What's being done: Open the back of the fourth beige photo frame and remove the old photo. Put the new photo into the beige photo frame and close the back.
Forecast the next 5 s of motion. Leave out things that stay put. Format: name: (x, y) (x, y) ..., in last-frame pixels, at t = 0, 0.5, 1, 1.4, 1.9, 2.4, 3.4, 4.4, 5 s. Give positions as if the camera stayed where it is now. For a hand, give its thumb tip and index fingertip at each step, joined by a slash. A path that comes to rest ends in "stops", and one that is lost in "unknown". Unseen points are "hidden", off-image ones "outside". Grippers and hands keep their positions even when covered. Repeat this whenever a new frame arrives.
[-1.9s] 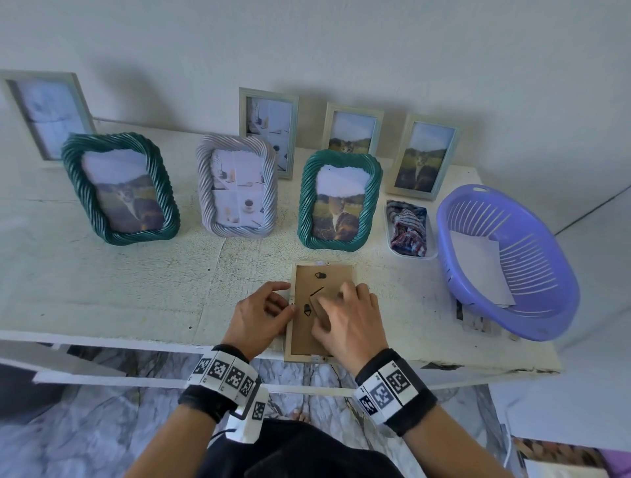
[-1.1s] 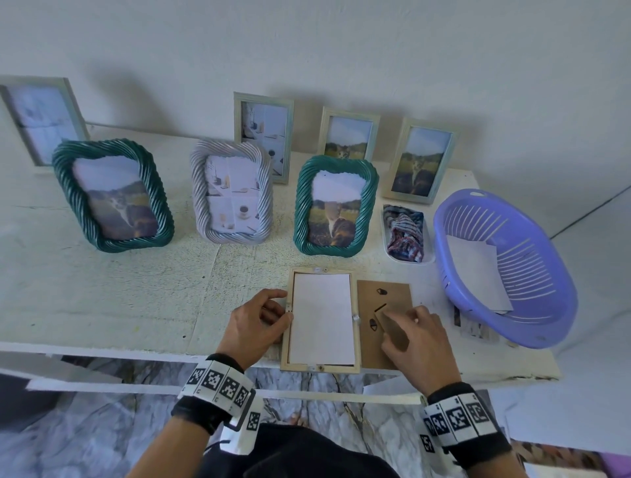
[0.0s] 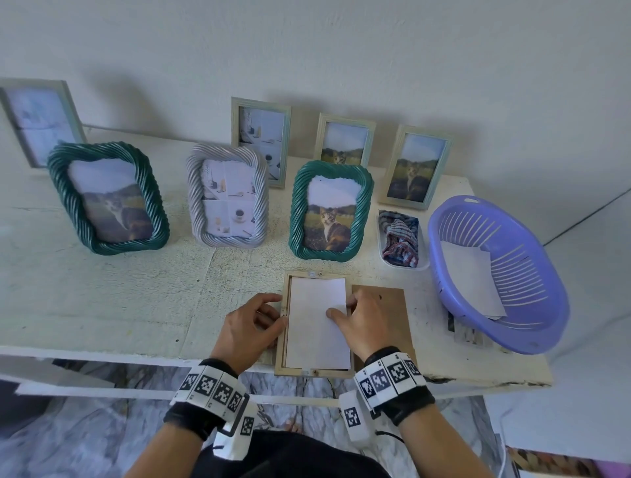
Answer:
beige photo frame: (315, 323) (324, 342) stops
cat photo print: (317, 322) (333, 314) (303, 303) (317, 314) (423, 365) (496, 385) (475, 339) stops
left hand: (284, 319)/(282, 300) (289, 314)/(282, 298) (282, 290)/(296, 293) (283, 296)/(286, 282) (364, 299)/(373, 284) (456, 314)/(455, 297) (460, 321)/(462, 302) (492, 328)/(468, 304) (493, 328)/(468, 302)
right hand: (328, 310)/(345, 307) (347, 294)/(355, 307) (336, 297)/(327, 287) (349, 339)/(339, 307) (452, 396)/(448, 363) (523, 418)/(517, 386) (581, 316)/(568, 311) (473, 264)/(466, 251) (480, 243)/(474, 241)

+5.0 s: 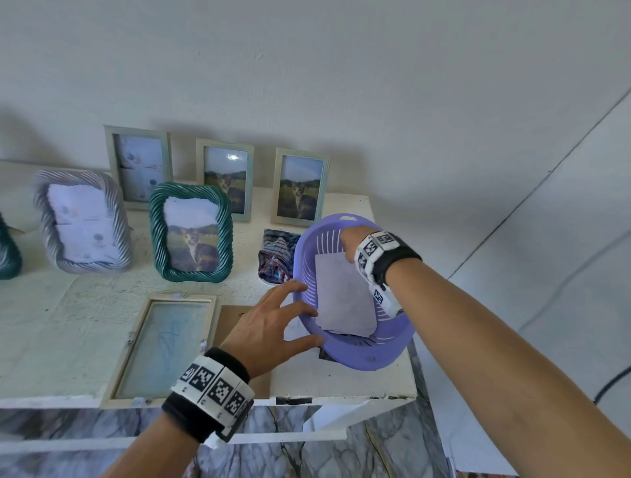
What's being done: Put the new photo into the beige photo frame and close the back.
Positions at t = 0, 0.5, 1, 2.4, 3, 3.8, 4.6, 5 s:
brown frame backing board: (237, 335) (237, 335) hidden (232, 350) (190, 333) (153, 347) stops
interior collage photo print: (344, 294) (309, 257) (170, 312) (144, 350) (144, 350) hidden hidden hidden
left hand: (321, 340)/(315, 315) (259, 267)/(260, 243) (135, 315)/(136, 306) (121, 352)/(130, 332) (122, 351)/(128, 331) (121, 351)/(129, 332) (122, 348)/(133, 328) (134, 343)/(139, 336)
right hand: (352, 256)/(348, 255) (347, 214)/(340, 209) (204, 321)/(213, 281) (226, 354)/(252, 331) (188, 341)/(210, 329) (203, 347)/(189, 338) (191, 347)/(201, 340) (192, 345)/(203, 340)

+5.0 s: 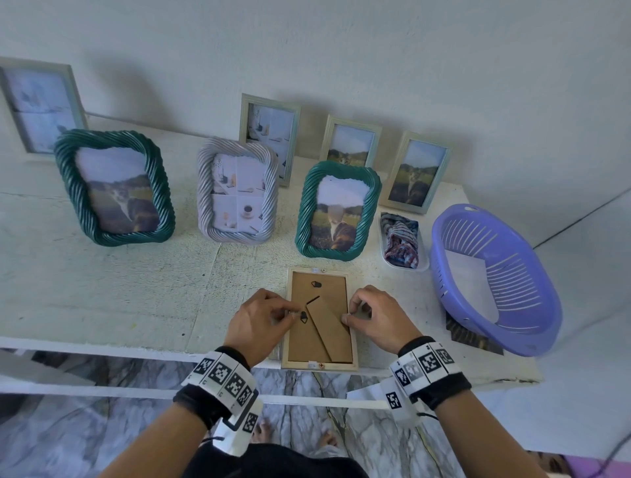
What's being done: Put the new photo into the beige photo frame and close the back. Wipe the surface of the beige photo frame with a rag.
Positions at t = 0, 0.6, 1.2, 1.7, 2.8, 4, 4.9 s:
beige photo frame: (320, 318) (319, 318) (320, 318) (317, 316) (319, 316) (340, 299) (300, 292)
interior collage photo print: hidden hidden hidden hidden hidden (340, 299) (300, 292)
blue checkered rag: (399, 240) (399, 240) (399, 240) (399, 240) (399, 240) (399, 240) (394, 224)
left hand: (297, 313)/(301, 307) (295, 312)/(300, 308) (295, 313)/(301, 308) (298, 313)/(296, 299) (295, 304)/(292, 282) (312, 271)/(307, 246) (266, 267)/(268, 238)
right hand: (342, 319)/(353, 315) (327, 284)/(319, 260) (338, 283)/(318, 277) (308, 361)/(333, 293) (337, 316)/(346, 285) (385, 276)/(378, 270) (396, 235)/(396, 220)

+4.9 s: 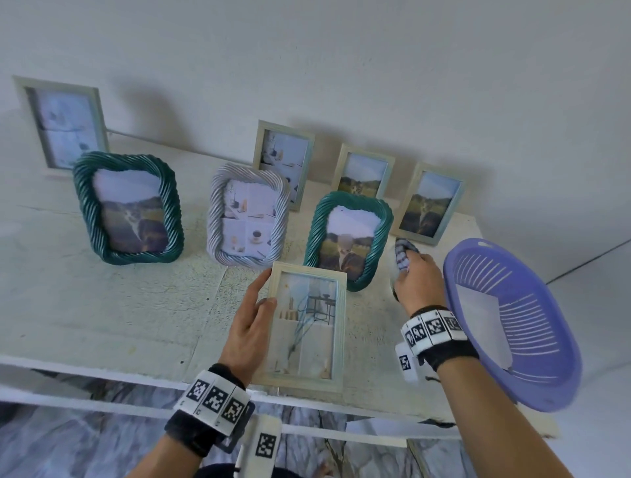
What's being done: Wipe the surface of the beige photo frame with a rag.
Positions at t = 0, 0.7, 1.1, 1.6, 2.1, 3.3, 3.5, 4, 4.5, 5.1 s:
beige photo frame: (304, 327) (294, 324) (289, 324) (280, 320) (290, 325) (295, 339) (294, 343) (286, 347) (295, 351) (307, 356)
interior collage photo print: (304, 327) (292, 326) (285, 327) (278, 322) (285, 328) (295, 339) (294, 343) (284, 347) (295, 351) (307, 356)
blue checkered rag: (404, 256) (301, 306) (290, 297) (302, 301) (292, 294) (321, 310) (325, 314) (305, 337) (315, 318) (308, 319)
left hand: (271, 298)/(275, 268) (270, 288)/(267, 258) (262, 288)/(259, 256) (253, 284)/(250, 252) (259, 291)/(257, 258) (260, 303)/(261, 272) (259, 305)/(263, 274) (257, 308)/(262, 278) (264, 313)/(264, 282) (277, 315)/(277, 285)
right hand: (405, 268)/(406, 252) (310, 358)/(292, 321) (305, 347)/(285, 311) (311, 336)/(301, 308) (302, 337)/(287, 303) (336, 341)/(317, 328) (342, 333)/(324, 329) (323, 367)/(302, 357) (331, 347)/(311, 330) (327, 347)/(303, 329)

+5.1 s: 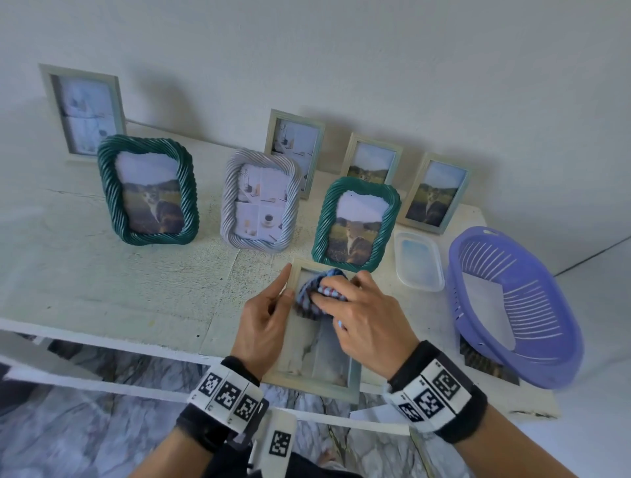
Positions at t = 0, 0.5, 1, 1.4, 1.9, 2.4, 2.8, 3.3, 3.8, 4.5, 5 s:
beige photo frame: (317, 330) (309, 326) (308, 318) (312, 326) (314, 322) (308, 313) (300, 323) (310, 324) (306, 320) (283, 296) (278, 283)
interior collage photo print: (317, 330) (307, 326) (306, 318) (312, 315) (310, 333) (310, 304) (300, 323) (309, 326) (306, 310) (283, 296) (278, 283)
blue checkered rag: (319, 294) (316, 324) (319, 318) (316, 339) (308, 309) (290, 341) (328, 349) (322, 293) (295, 318) (396, 312) (411, 241)
left hand: (289, 291)/(289, 263) (279, 289)/(279, 263) (280, 278)/(283, 254) (285, 287)/(285, 260) (284, 285)/(282, 263) (278, 279)/(282, 254) (267, 285)/(267, 259) (279, 287)/(279, 259) (270, 287)/(273, 261) (249, 263)/(251, 241) (245, 253)/(247, 229)
right hand: (337, 321)/(315, 304) (336, 348)/(311, 340) (339, 349)/(315, 338) (338, 355)/(311, 354) (321, 343)/(299, 327) (308, 364)/(279, 359) (350, 376)/(325, 372) (331, 318)/(314, 290) (307, 353)/(286, 332) (387, 303)/(376, 291) (400, 254)/(410, 242)

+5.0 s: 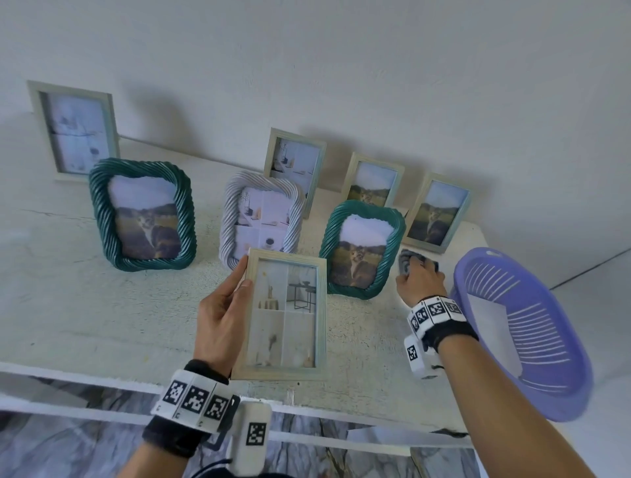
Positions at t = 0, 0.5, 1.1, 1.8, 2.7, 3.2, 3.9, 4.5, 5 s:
beige photo frame: (282, 314) (298, 312) (327, 314) (369, 302) (334, 284) (307, 274) (305, 271) (303, 283) (291, 288)
interior collage photo print: (282, 314) (298, 312) (329, 307) (367, 302) (334, 284) (307, 274) (305, 271) (303, 283) (291, 288)
blue checkered rag: (414, 262) (420, 280) (420, 280) (420, 280) (412, 262) (426, 261) (343, 257) (339, 288) (415, 302)
left hand: (247, 283)/(250, 258) (261, 275)/(261, 255) (342, 310)/(335, 291) (361, 287)/(322, 255) (305, 219)/(313, 221) (290, 222)/(306, 260) (282, 215)/(285, 247) (278, 229)/(279, 263) (268, 234)/(259, 278)
right hand: (403, 276)/(412, 263) (380, 302)/(367, 297) (332, 331)/(336, 299) (409, 284)/(373, 293) (400, 275)/(414, 260) (428, 265)/(427, 242) (344, 290)/(337, 267) (336, 335)/(329, 306) (416, 306)/(413, 288)

